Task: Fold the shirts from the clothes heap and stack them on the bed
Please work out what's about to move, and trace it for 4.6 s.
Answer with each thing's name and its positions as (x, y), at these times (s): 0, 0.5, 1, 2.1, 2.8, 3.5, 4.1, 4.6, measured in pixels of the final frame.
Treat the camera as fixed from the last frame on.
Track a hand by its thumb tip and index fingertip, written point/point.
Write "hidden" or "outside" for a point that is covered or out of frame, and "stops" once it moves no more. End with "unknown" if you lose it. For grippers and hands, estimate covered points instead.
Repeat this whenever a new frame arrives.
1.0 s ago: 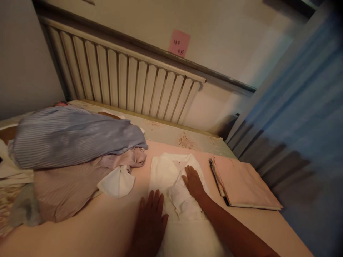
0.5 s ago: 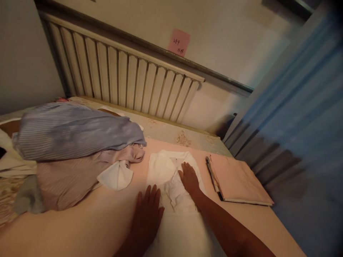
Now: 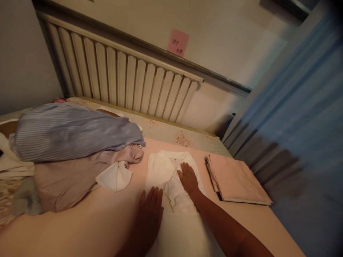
left hand: (158, 206)/(162, 192) (160, 207)/(162, 194) (161, 207)/(162, 193) (162, 207)/(163, 192) (160, 206)/(161, 191) outside/(160, 230) outside outside/(151, 245)
right hand: (179, 171)/(181, 165) (176, 180)/(176, 169) (169, 203)/(170, 186) outside outside outside outside/(229, 251) outside/(222, 239)

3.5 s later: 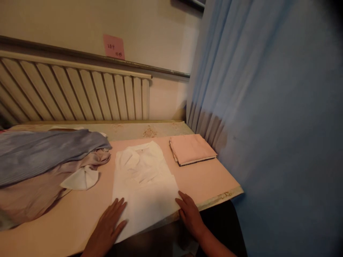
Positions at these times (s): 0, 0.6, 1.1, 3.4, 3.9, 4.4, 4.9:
left hand: (125, 221)/(126, 202) (112, 237)/(125, 219) (111, 232)/(117, 212) (116, 192)/(117, 195) (112, 205)/(113, 206) (147, 191)/(147, 181) (147, 191)/(146, 181)
right hand: (184, 209)/(176, 200) (183, 204)/(177, 195) (182, 200)/(175, 190) (171, 174)/(171, 179) (175, 183)/(174, 187) (175, 183)/(174, 186) (177, 186)/(176, 182)

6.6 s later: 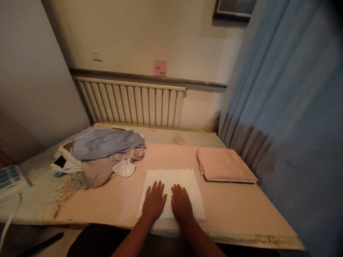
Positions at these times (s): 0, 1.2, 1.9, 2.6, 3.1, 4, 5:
left hand: (165, 195)/(165, 185) (153, 196)/(153, 187) (153, 197)/(153, 187) unknown

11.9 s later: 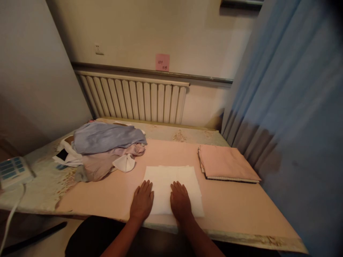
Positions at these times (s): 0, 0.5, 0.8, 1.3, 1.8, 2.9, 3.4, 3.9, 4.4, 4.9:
left hand: (152, 192)/(152, 183) (152, 191)/(152, 183) (151, 192)/(153, 183) (166, 192)/(170, 182) (164, 190)/(167, 180) (156, 182)/(157, 173) stops

